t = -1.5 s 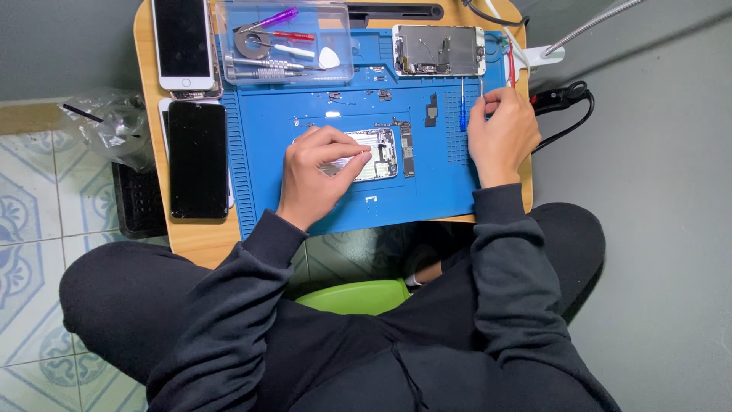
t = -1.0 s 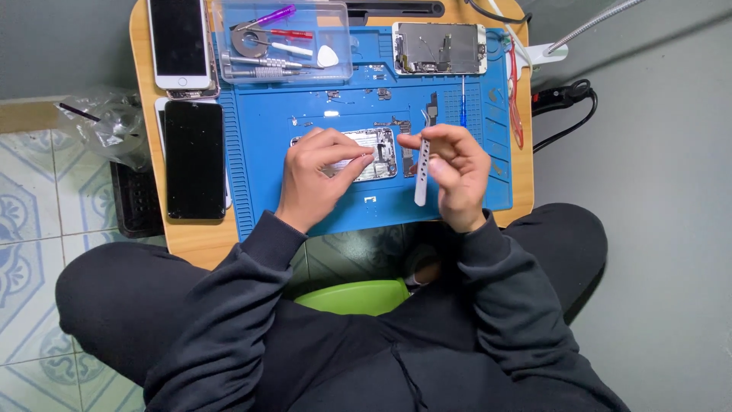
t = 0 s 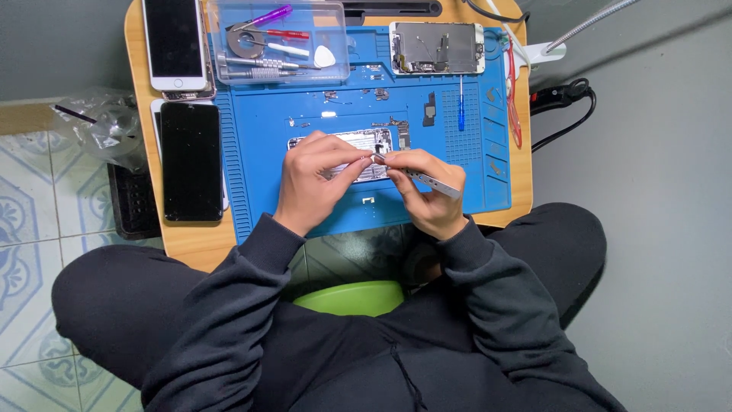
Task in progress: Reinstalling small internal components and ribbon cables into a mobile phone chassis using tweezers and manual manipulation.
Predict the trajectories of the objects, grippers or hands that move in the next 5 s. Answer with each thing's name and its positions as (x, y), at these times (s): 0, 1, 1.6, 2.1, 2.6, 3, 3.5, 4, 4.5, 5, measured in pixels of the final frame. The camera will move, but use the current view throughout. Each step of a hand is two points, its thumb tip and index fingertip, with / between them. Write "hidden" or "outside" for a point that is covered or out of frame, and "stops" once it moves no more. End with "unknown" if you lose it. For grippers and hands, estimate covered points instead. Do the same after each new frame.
curved metal tweezers: (426, 180) (425, 176) (419, 170) (404, 156) (420, 145) (413, 142) (407, 141) (406, 142) (403, 121) (379, 119)
left hand: (365, 157)/(373, 154) (368, 156)/(373, 155) (363, 153)/(368, 152) (350, 144)/(353, 144) (355, 144)/(360, 142) (358, 148)/(362, 145) (357, 148)/(361, 148) (355, 149)/(359, 149) (343, 142)/(344, 144) (337, 139)/(338, 140)
right hand: (389, 165)/(383, 163) (391, 161)/(388, 158) (385, 158)/(382, 153) (375, 146)/(370, 144) (398, 140)/(389, 141) (389, 138)/(383, 146) (383, 138)/(378, 146) (380, 138)/(375, 147) (383, 114)/(378, 125) (356, 114)/(361, 121)

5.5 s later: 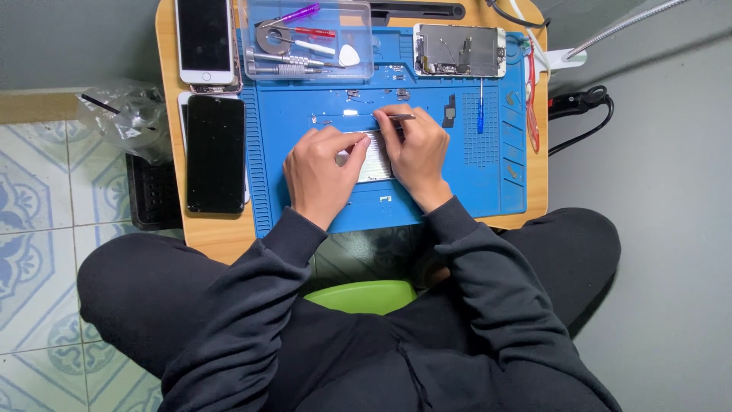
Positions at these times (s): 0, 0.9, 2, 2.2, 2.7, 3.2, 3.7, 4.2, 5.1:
curved metal tweezers: (397, 117) (433, 150) (432, 126) (444, 120) (441, 153) (440, 153) (438, 123) (418, 122) (475, 120)
left hand: (361, 138)/(365, 138) (373, 145)/(381, 137) (370, 132)/(377, 128) (370, 134)/(376, 134) (374, 150)/(380, 156) (375, 149)/(383, 155) (362, 139)/(371, 142) (377, 180)/(369, 149) (375, 182)/(371, 153)
right hand: (379, 111)/(381, 118) (392, 145)/(392, 142) (406, 121)/(398, 132) (426, 113)/(410, 125) (402, 149)/(401, 148) (404, 147)/(399, 150) (418, 113)/(408, 117) (396, 112)/(391, 114) (453, 104)/(446, 104)

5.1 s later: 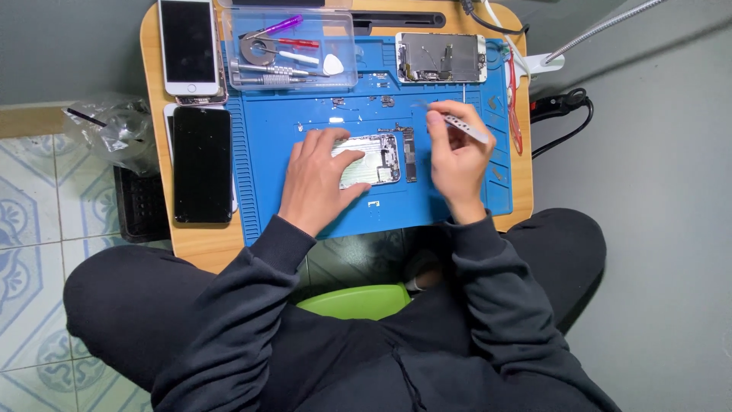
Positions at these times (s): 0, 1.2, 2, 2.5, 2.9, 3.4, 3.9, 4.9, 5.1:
curved metal tweezers: (456, 122) hidden hidden (477, 151) stops
blue-handled screwdriver: (463, 93) (463, 93) (452, 142) (383, 158) (378, 156) stops
left hand: (362, 187)/(358, 158) (365, 185)/(364, 167) (355, 168)/(354, 171) (354, 159)/(349, 169) (357, 163)/(350, 169) stops
right hand: (435, 108)/(428, 108) (466, 115)/(473, 117) (442, 135)/(443, 132) (375, 159)/(384, 150) (374, 156)/(382, 150) stops

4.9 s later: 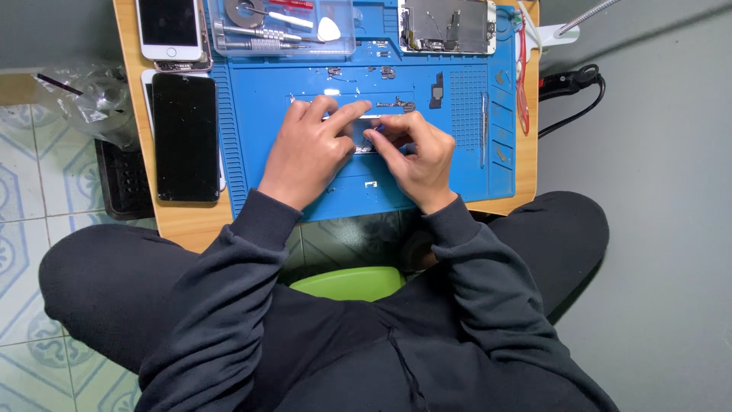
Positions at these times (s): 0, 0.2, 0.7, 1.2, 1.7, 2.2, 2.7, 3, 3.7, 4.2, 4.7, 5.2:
left hand: (351, 144)/(345, 148) (351, 145)/(345, 149) (351, 146)/(346, 149) (353, 145)/(347, 149) (347, 149)/(345, 143) (344, 147)/(342, 141) (341, 148)/(341, 134) (341, 147)/(351, 114) (343, 151)/(356, 106) stops
right hand: (371, 128)/(381, 122) (370, 130)/(380, 122) (369, 129)/(377, 123) (365, 124)/(366, 120) (361, 132)/(355, 124) (359, 131)/(355, 122) (364, 128)/(357, 114) (368, 129)/(362, 114) (361, 133)/(356, 116) (379, 128)/(372, 112) stops

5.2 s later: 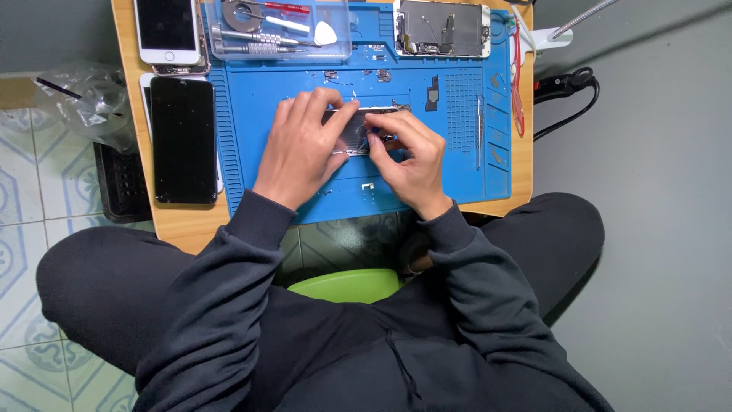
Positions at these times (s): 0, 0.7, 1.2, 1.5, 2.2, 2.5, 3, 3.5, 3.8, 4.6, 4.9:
curved metal tweezers: (478, 132) (478, 132) (478, 132) (478, 132) (478, 132) (478, 132) (478, 132) (478, 132) (494, 111) (474, 139) (499, 133)
blue-handled screwdriver: (374, 132) (392, 126) (456, 110) (423, 122) (416, 133) (510, 109) (467, 124) stops
left hand: (338, 152)/(352, 107) (338, 154)/(345, 104) (339, 162)/(342, 122) (353, 149)/(355, 127) (363, 143)/(361, 146) (365, 142)/(364, 146) (366, 142)/(364, 147) (368, 145)/(368, 146) (369, 147)/(368, 149) stops
right hand: (371, 132)/(367, 117) (407, 116)/(410, 97) (466, 102)/(479, 85) (434, 115)/(443, 103) (418, 125)/(426, 114) (482, 94)/(490, 100) (457, 136)/(464, 129) (486, 118)/(493, 118) (483, 124)/(489, 126) (434, 123)/(459, 116) (439, 132)/(436, 129)

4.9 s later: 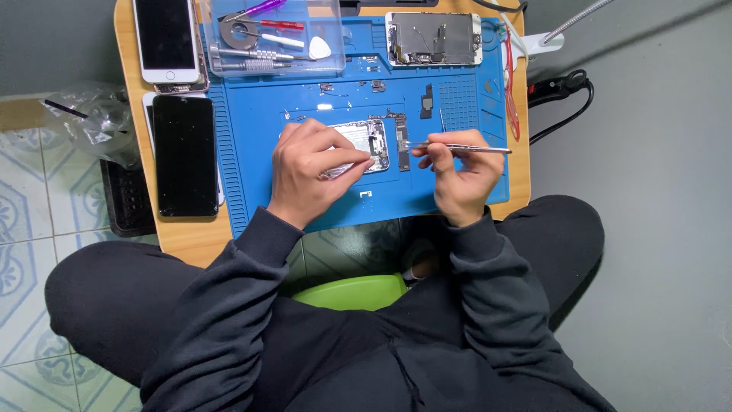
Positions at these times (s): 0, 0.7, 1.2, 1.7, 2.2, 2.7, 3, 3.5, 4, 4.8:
curved metal tweezers: (460, 148) (424, 152) (424, 145) (434, 143) (496, 103) (486, 102) (489, 102) (472, 149) (464, 159) (464, 159)
blue-handled screwdriver: (441, 121) (441, 121) (441, 121) (441, 121) (441, 121) (441, 121) (441, 121) (441, 121) (441, 121) (462, 119)
left hand: (366, 155)/(366, 161) (371, 158)/(371, 162) (374, 157)/(370, 165) (366, 158)/(365, 151) (353, 175)/(352, 159) (352, 172)/(350, 162) (353, 173)/(350, 161) (354, 173)/(353, 170) (353, 173)/(351, 173) (355, 172)/(347, 172)
right hand: (430, 140)/(428, 137) (398, 150)/(395, 158) (398, 143)/(393, 154) (408, 137)/(398, 150) (482, 95)/(478, 109) (470, 94)/(468, 111) (473, 92)/(469, 109) (467, 144)/(459, 135) (471, 156)/(458, 151) (475, 125)/(468, 132)

